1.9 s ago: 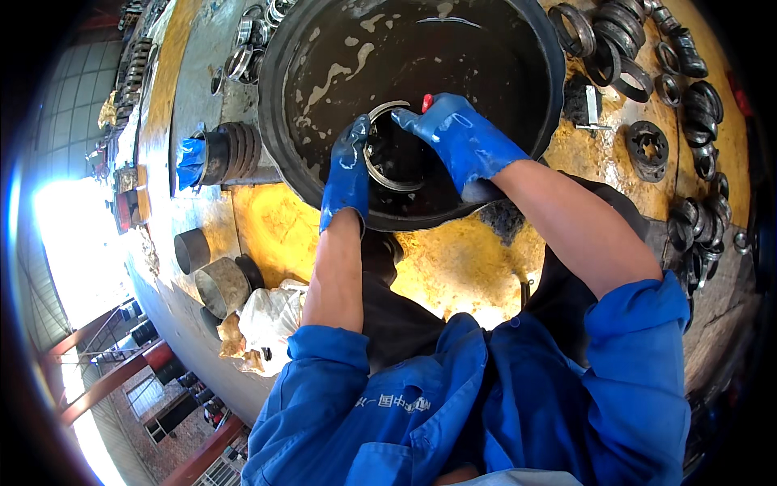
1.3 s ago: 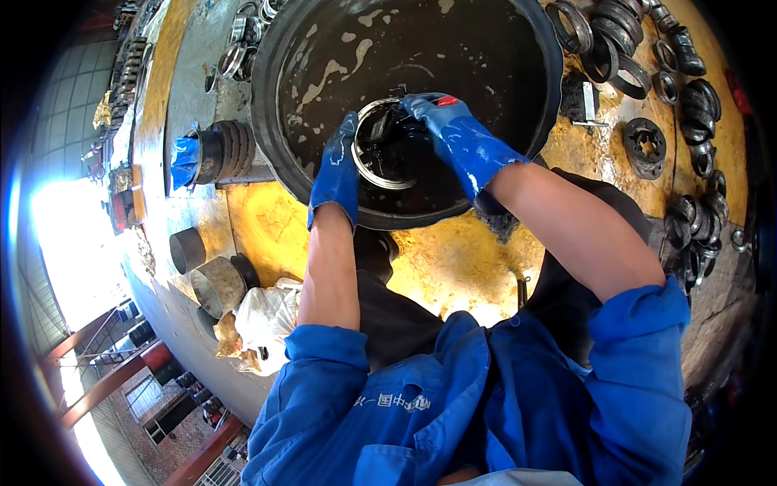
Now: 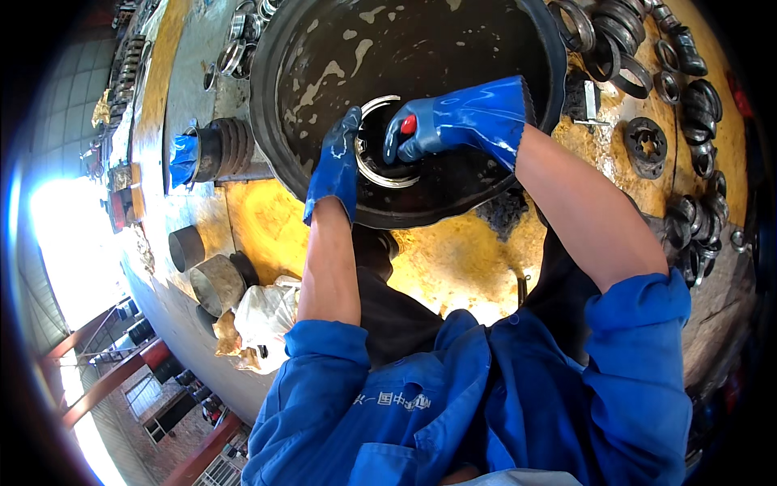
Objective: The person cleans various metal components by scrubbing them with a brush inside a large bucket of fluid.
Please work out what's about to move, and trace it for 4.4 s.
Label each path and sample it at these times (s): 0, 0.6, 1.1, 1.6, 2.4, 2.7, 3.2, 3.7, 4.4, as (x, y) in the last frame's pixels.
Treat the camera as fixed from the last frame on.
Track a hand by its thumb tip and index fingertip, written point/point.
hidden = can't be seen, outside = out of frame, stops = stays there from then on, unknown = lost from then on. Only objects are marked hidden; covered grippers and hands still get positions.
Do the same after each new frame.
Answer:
brush with red-tipped black handle: (396, 137) (397, 111) (400, 143) (412, 135) (405, 159) (418, 170) (405, 134) (399, 146) (391, 157)
left hand: (354, 120)/(360, 118) (346, 118)/(361, 114) (356, 119)/(362, 117) (381, 119)/(373, 109) (394, 121)/(399, 115) (395, 133)/(393, 128) (379, 132)/(383, 124) (343, 131)/(358, 129) (341, 134)/(359, 131)
right hand: (409, 157)/(393, 157) (391, 105)/(384, 102) (417, 154)/(402, 154) (414, 144)/(404, 143) (437, 172)/(414, 171) (443, 176)/(428, 175) (411, 151)/(404, 148) (404, 164)/(394, 161) (405, 161)/(378, 159)

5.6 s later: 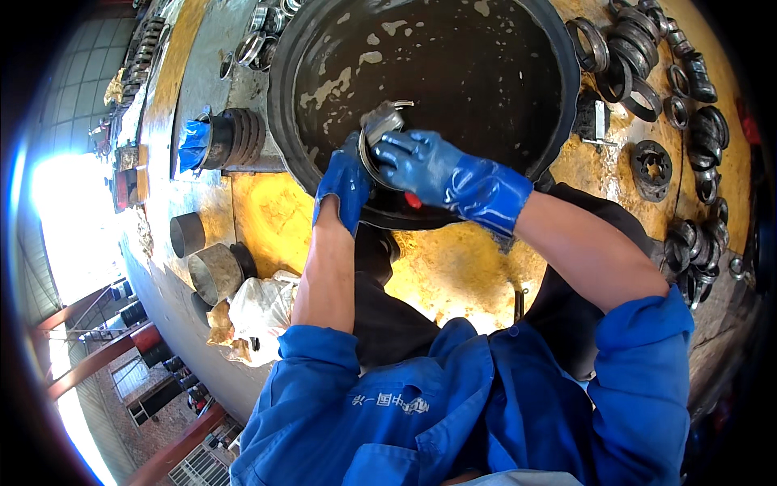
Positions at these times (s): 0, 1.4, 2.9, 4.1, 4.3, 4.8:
brush with red-tipped black handle: (393, 148) (440, 127) (422, 140) (417, 167) (411, 149) (405, 126)
right hand: (402, 182)/(385, 172) (420, 110)/(443, 108) (415, 142)/(407, 141) (430, 175)/(403, 176) (421, 154)/(404, 150) (402, 119)/(405, 120)

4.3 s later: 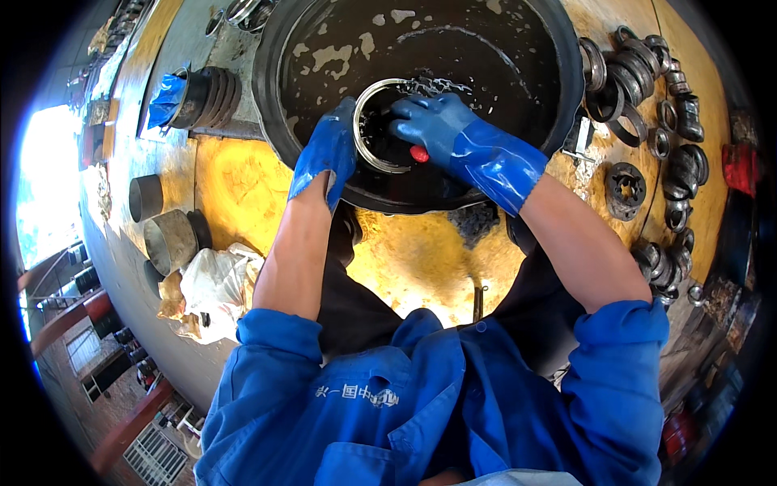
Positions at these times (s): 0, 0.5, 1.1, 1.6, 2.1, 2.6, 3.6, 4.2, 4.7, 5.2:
brush with red-tipped black handle: (403, 129) (400, 105) (410, 145) (402, 126) (418, 111) (423, 117) (420, 100) (419, 138) (411, 125) (414, 127)
left hand: (347, 102)/(369, 105) (338, 103)/(361, 102) (348, 101)/(368, 98) (355, 101)/(372, 103) (370, 96)/(385, 96) (370, 97)/(384, 99) (361, 94)/(371, 94) (364, 95)/(377, 97) stops
right hand: (412, 136)/(395, 128) (400, 97)/(401, 99) (425, 151)/(413, 147) (417, 139)/(393, 124) (412, 122)/(420, 118) (419, 121)/(423, 112) (420, 82)/(412, 87) (423, 154)/(412, 150) (419, 130)/(398, 120) (419, 130)/(400, 115)

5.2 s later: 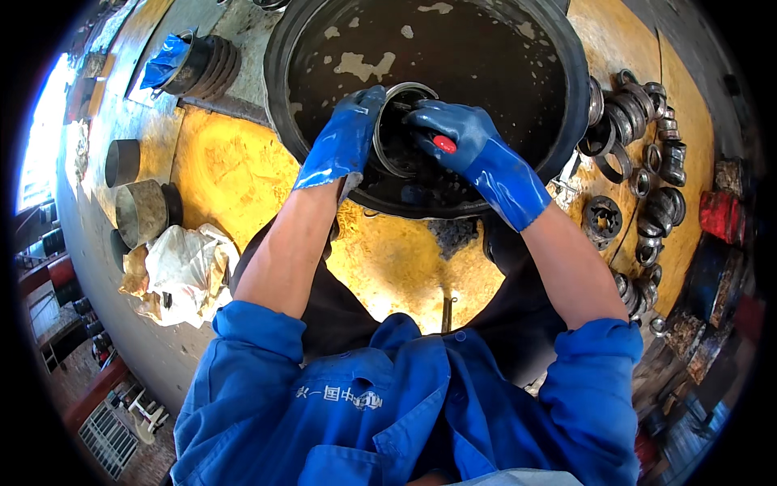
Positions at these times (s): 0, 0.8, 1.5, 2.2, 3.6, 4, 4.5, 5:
shiny steel bearing ring: (408, 130) (418, 130) (427, 109) (435, 105) (427, 106) (434, 106) (418, 86) (421, 86)
brush with red-tipped black handle: (421, 132) (439, 127) (476, 97) (479, 66) (490, 83) (518, 68) (492, 69) (464, 73)
left hand: (382, 92)/(389, 93) (428, 104)/(429, 96) (432, 128)/(419, 81) (435, 116)/(415, 54) (369, 97)/(380, 82) (375, 102)/(387, 87) (386, 98)/(391, 83) (397, 104)/(415, 97)
right hand: (425, 136)/(410, 118) (446, 108)/(441, 127) (473, 77)/(486, 87) (473, 57)/(466, 59) (499, 75)/(487, 78) (527, 60)/(510, 76) (525, 54)/(503, 58) (472, 61)/(461, 73)

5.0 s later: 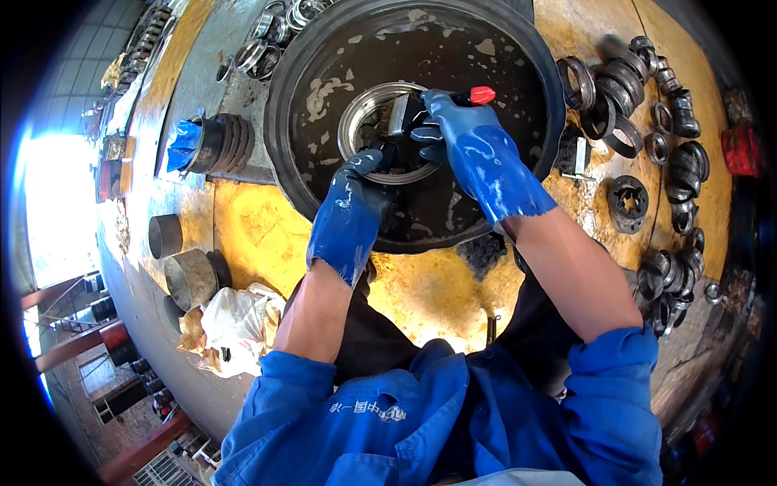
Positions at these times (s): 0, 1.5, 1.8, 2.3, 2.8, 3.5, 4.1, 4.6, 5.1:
shiny steel bearing ring: (391, 134) (398, 142) (402, 146) (400, 144) (380, 137) (380, 153) stops
brush with red-tipped black handle: (427, 108) (401, 121) (409, 112) (413, 136) (395, 151) (389, 171) (394, 151) (397, 154) (387, 154)
left hand: (374, 157)/(390, 145) (379, 160)/(382, 143) (378, 165)/(393, 148) (369, 164)/(381, 149) (349, 160)/(366, 143) (352, 171)/(366, 154) (354, 166)/(369, 150) (350, 164)/(361, 145) (357, 168)/(358, 142)
right hand: (429, 95)/(427, 108) (407, 107)/(395, 111) (413, 103)/(403, 105) (408, 125)/(394, 127) (407, 163)/(374, 147) (409, 181)/(381, 171) (417, 169)/(388, 147) (411, 174)/(382, 149) (401, 177)/(375, 143)

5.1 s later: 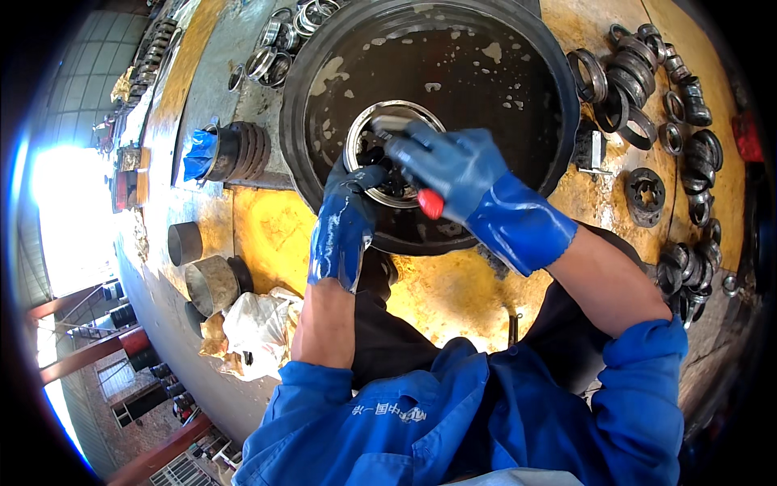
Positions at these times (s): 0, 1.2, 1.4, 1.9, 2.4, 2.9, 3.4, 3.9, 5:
shiny steel bearing ring: (397, 153) (392, 154) (395, 157) (403, 153) (411, 158) (410, 161) (419, 168) stops
brush with red-tipped black handle: (407, 156) (448, 149) (445, 152) (448, 124) (440, 145) (432, 153) (436, 155) (446, 167) (432, 147)
left hand: (378, 170)/(378, 145) (389, 167)/(369, 139) (391, 172)/(372, 141) (388, 165)/(380, 141) (396, 170)/(390, 143) (402, 174)/(397, 144) (409, 172)/(409, 156) (409, 176)/(411, 164) (366, 160)/(392, 160)
right hand: (422, 178)/(395, 145) (445, 156)/(436, 145) (442, 157)/(433, 149) (435, 126)/(446, 124) (425, 133)/(446, 141) (417, 156)/(432, 149) (427, 157)/(437, 144) (440, 153)/(454, 162) (425, 138)/(429, 145)

